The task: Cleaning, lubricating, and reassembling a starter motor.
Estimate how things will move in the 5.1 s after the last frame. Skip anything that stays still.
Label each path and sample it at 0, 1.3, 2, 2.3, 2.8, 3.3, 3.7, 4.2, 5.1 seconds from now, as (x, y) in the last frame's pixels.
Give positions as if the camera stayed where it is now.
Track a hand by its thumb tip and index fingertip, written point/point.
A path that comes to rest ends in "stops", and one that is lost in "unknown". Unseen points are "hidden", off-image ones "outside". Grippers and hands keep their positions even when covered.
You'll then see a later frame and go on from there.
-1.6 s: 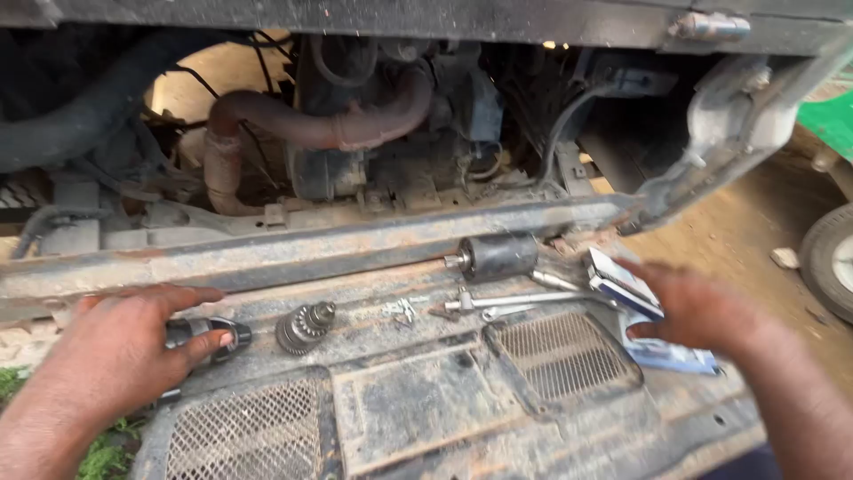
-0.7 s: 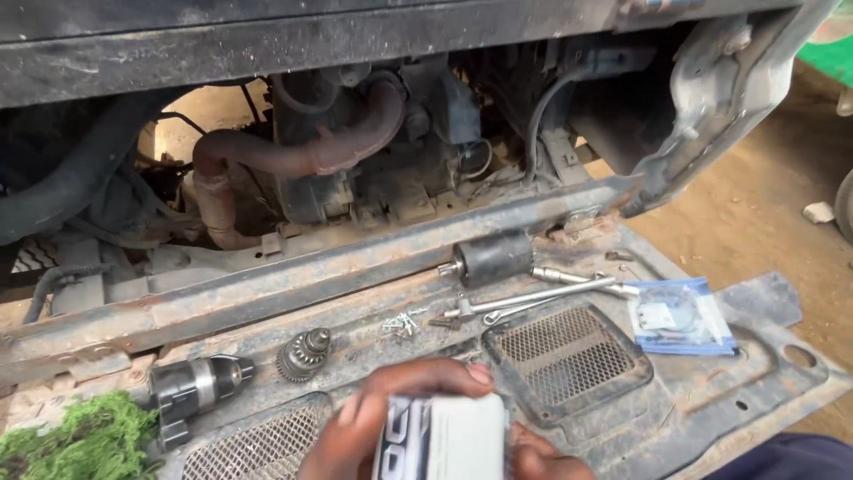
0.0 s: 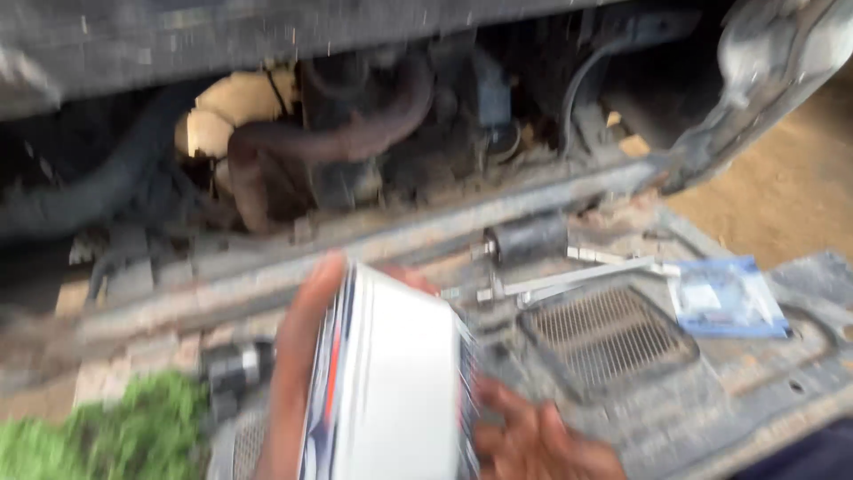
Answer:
white and blue Varroc cardboard box: (393, 380) (423, 356) (478, 412) (485, 417) (150, 453) hidden hidden hidden hidden
round silver starter end cover: hidden hidden hidden hidden (563, 313) (556, 315) (522, 342) (507, 387) (493, 363)
left hand: (302, 305)/(407, 303) (391, 332)/(397, 316) (456, 449)/(450, 367) (443, 461)/(449, 380) outside/(205, 365) unknown
right hand: (558, 405)/(469, 390) (507, 379)/(497, 346) (549, 405)/(527, 399) (563, 425)/(541, 414) (622, 330)/(611, 327) (611, 328)/(600, 326) (576, 345)/(571, 344) (559, 374)/(545, 372) (710, 317)/(772, 273)

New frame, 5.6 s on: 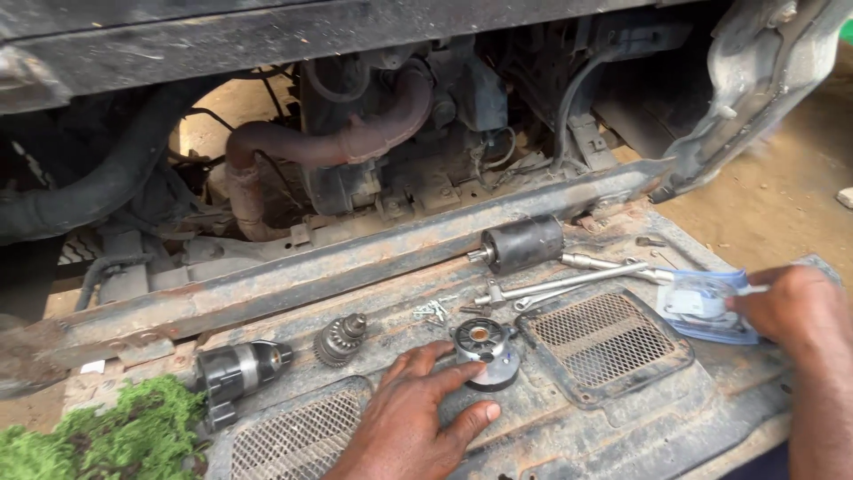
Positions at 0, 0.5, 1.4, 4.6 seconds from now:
blue and white plastic parts pouch: (706, 305) (624, 287) (367, 445) hidden
left hand: (494, 410)/(477, 378) (488, 392)/(460, 316) (333, 290)/(365, 336) (311, 286)/(323, 274)
right hand: (730, 304)/(763, 284) (687, 247)/(682, 242) (428, 370)/(420, 367) unknown

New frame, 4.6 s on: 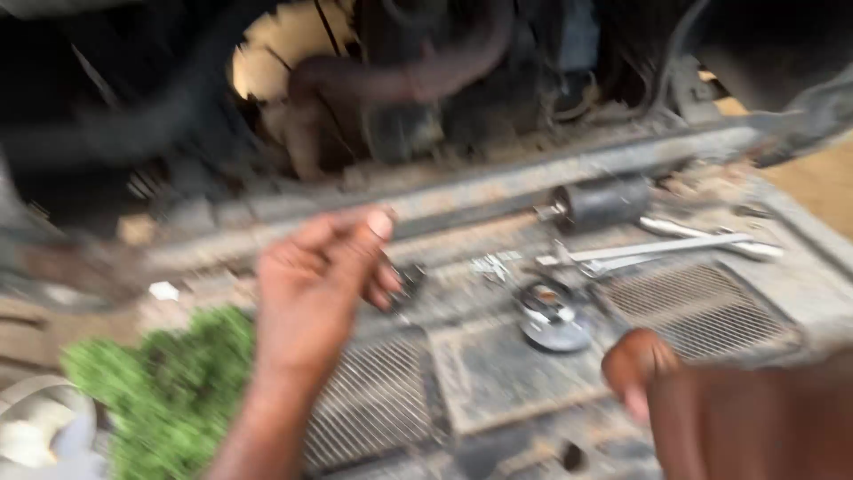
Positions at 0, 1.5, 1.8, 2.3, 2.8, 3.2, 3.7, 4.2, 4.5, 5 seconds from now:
blue and white plastic parts pouch: hidden (475, 274) (522, 292) (498, 352) (507, 321) (510, 356) (514, 378) (519, 373) (533, 366) (530, 315)
left hand: (382, 214)/(392, 205) (473, 296)/(479, 258) (501, 315)/(513, 269) (490, 323)/(504, 295) (510, 356)/(509, 306) (503, 339)/(509, 294) (515, 349)/(516, 313) (522, 350)/(520, 326) (527, 343)/(518, 320) (556, 363)/(547, 330)

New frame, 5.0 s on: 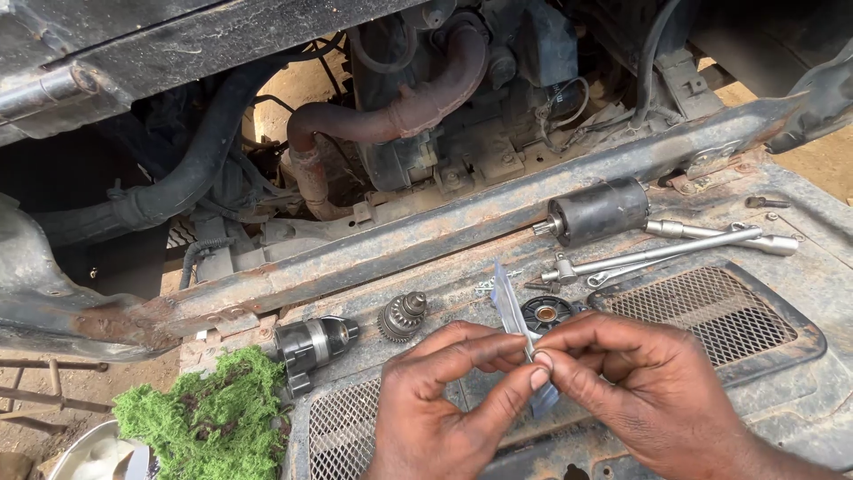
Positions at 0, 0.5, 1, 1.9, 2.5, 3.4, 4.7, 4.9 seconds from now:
blue and white plastic parts pouch: (521, 333) (523, 325) (513, 343) (511, 330) (506, 327) (499, 323) (496, 322) (485, 326)
left hand: (542, 380)/(533, 348) (529, 373)/(530, 357) (474, 357)/(475, 357) (510, 373)/(510, 364) (514, 389)/(501, 367) (508, 365)/(505, 353) (488, 396)/(483, 386) (482, 391)/(475, 389)
right hand: (560, 370)/(547, 353) (541, 378)/(530, 359) (536, 383)/(539, 368) (527, 382)/(518, 372) (527, 382)/(522, 366) (531, 368)/(513, 352) (505, 396)/(531, 374) (507, 388)/(539, 368)

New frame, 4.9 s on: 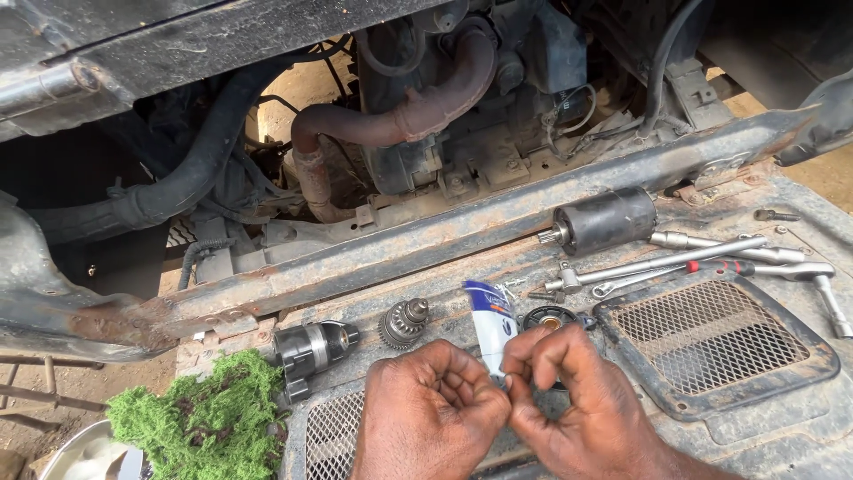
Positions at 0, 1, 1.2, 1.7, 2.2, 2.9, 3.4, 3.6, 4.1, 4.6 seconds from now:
blue and white plastic parts pouch: (492, 329) (481, 331) (494, 334) (497, 326) (478, 321) (479, 322) (485, 305) (496, 315) (514, 339) (533, 340)
left hand: (488, 396)/(481, 393) (485, 369)/(483, 365) (486, 373)/(488, 369) (484, 372)/(476, 372) (489, 364)/(484, 353) (491, 357)/(492, 364) (480, 352)/(485, 353) (498, 364)/(505, 352) (492, 334)/(502, 366) (490, 337)/(498, 380)
right hand: (513, 393)/(546, 373) (509, 377)/(511, 346) (505, 389)/(503, 354) (527, 365)/(557, 357) (512, 361)/(513, 327) (528, 341)/(542, 325) (550, 309)/(547, 277) (517, 332)/(514, 308) (571, 328)/(538, 306) (592, 263)/(579, 258)

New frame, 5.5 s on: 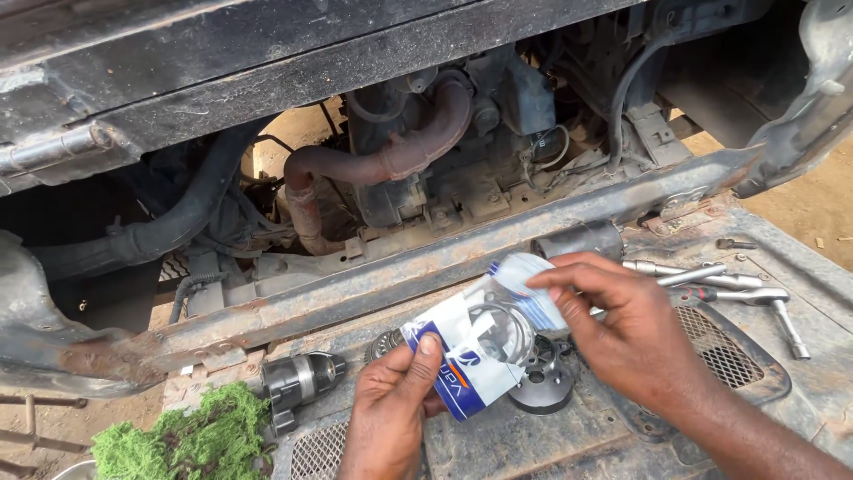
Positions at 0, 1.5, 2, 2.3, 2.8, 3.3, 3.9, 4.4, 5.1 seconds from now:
blue and white plastic parts pouch: (480, 344) (264, 291) (348, 364) outside outside stops
bunch of gaskets and O-rings: (500, 333) (559, 289) (701, 233) (714, 251) (734, 245) (725, 263) (709, 262) stops
starter drive pinion gear: (384, 347) (384, 347) (384, 347) (384, 347) (384, 347) (397, 352) (391, 323) (408, 339) (413, 341)
small metal washer: hidden (567, 291) hidden hidden hidden hidden hidden (770, 255) (767, 247)
left hand: (430, 341)/(460, 347) (212, 278)/(256, 279) (299, 312)/(319, 330) (500, 455)/(499, 443) (350, 372)/(352, 312) (408, 391)/(394, 332) (417, 355)/(396, 315) (407, 335)/(421, 335) (431, 358)/(421, 333)
right hand: (550, 300)/(534, 295) (578, 279)/(576, 287) (728, 228)/(716, 226) (738, 255)/(727, 234) (741, 251)/(727, 238) (748, 270)/(750, 248) (762, 236)/(767, 231) (772, 254)/(767, 251) (781, 239)/(772, 234)

